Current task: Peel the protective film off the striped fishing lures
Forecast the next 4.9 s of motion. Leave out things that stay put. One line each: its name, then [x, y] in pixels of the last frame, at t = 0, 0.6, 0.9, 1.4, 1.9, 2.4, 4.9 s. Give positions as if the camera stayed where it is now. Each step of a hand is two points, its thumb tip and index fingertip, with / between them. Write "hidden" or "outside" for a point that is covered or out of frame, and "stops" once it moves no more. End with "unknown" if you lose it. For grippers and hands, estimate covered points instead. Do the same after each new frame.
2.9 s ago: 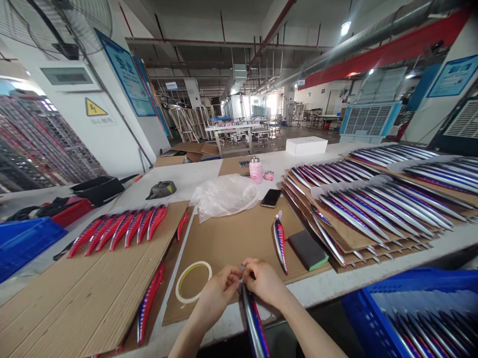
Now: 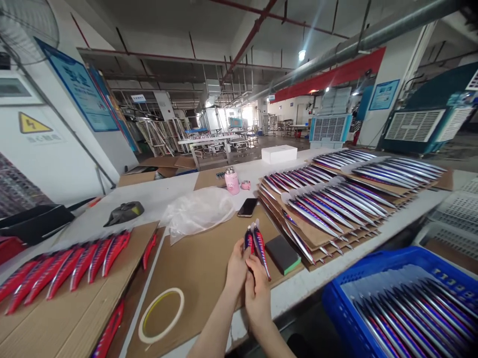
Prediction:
striped fishing lure: [249, 249] [252, 249] [257, 256] stops
roll of masking tape: [162, 314] [162, 314] [162, 314] [162, 319] [168, 311] [149, 320] hidden
left hand: [249, 245]/[247, 241] [233, 311]/[243, 299] [239, 350]/[245, 354] [246, 344]/[245, 331] outside/[151, 352] outside/[134, 335] unknown
right hand: [250, 273]/[244, 261] [249, 279]/[243, 265] [233, 290]/[222, 285] [143, 350]/[148, 341] [170, 333]/[155, 339] [128, 346]/[144, 349] unknown

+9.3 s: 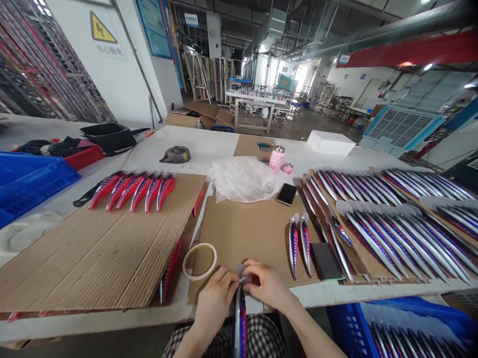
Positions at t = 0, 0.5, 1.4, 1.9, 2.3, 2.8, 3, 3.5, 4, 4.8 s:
striped fishing lure: [240, 318] [241, 319] [240, 319] [240, 320] [246, 304] [283, 235] [287, 251] stops
roll of masking tape: [200, 262] [200, 262] [200, 262] [200, 262] [200, 262] [200, 262] [200, 262] [202, 263] [201, 283] [235, 282]
left hand: [235, 280]/[239, 288] [237, 281]/[238, 290] [234, 279]/[239, 288] [238, 279]/[239, 285] [229, 277]/[233, 275] [228, 291]/[235, 292] [223, 315]/[231, 315] [192, 289]/[194, 274] [191, 297]/[192, 278] [217, 293]/[221, 289]
right hand: [249, 286]/[243, 285] [246, 276]/[242, 286] [245, 279]/[238, 284] [228, 356]/[243, 300] [252, 327]/[247, 286] [280, 241]/[272, 229] [231, 267]/[221, 259] [213, 284]/[208, 281] [207, 296]/[208, 301] [234, 287]/[228, 293]

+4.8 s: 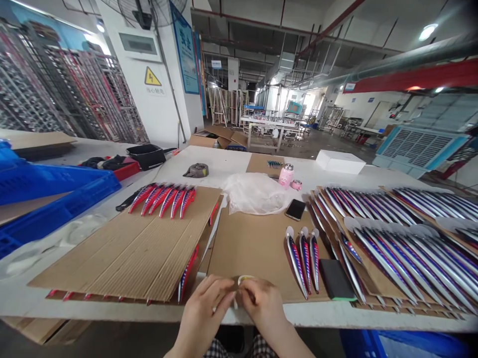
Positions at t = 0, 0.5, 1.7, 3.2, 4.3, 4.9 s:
striped fishing lure: [187, 201] [187, 201] [187, 201] [236, 328] [239, 323] [240, 327]
roll of masking tape: [246, 285] [234, 280] [228, 259] [209, 261] stops
left hand: [230, 292]/[233, 290] [231, 283]/[228, 295] [199, 252]/[199, 254] [230, 313]/[225, 282] [236, 291]/[241, 290] [234, 292]/[236, 297]
right hand: [244, 291]/[238, 296] [240, 284]/[237, 295] [231, 269]/[223, 261] [246, 289]/[233, 278] [246, 292]/[241, 299] [247, 292]/[241, 298]

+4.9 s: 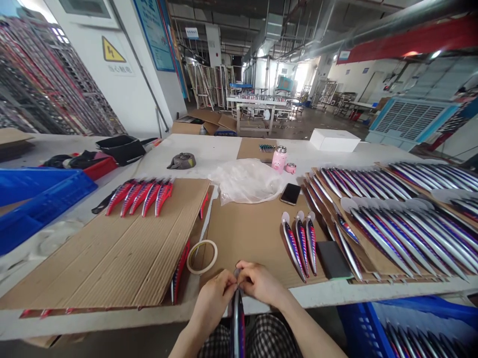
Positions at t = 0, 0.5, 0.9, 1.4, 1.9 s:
striped fishing lure: [238, 318] [231, 303] [232, 320] stops
right hand: [243, 284]/[237, 291] [243, 284]/[242, 291] [245, 282]/[235, 274] [241, 282]/[239, 290] [243, 283]/[237, 287]

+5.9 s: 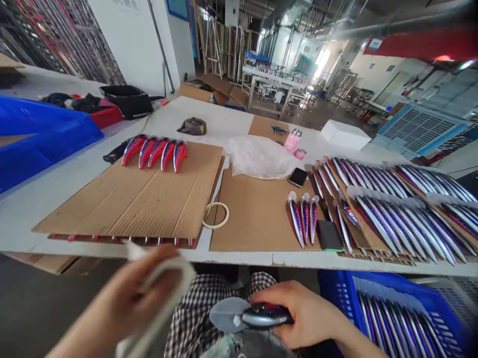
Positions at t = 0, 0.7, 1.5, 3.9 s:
striped fishing lure: [261, 316] outside outside [277, 222]
white cloth: [157, 303] [238, 351] [252, 343] outside
left hand: [191, 286]/[192, 282] outside [252, 345]/[250, 353] unknown
right hand: [281, 336]/[253, 315] outside outside [281, 235]/[277, 217]

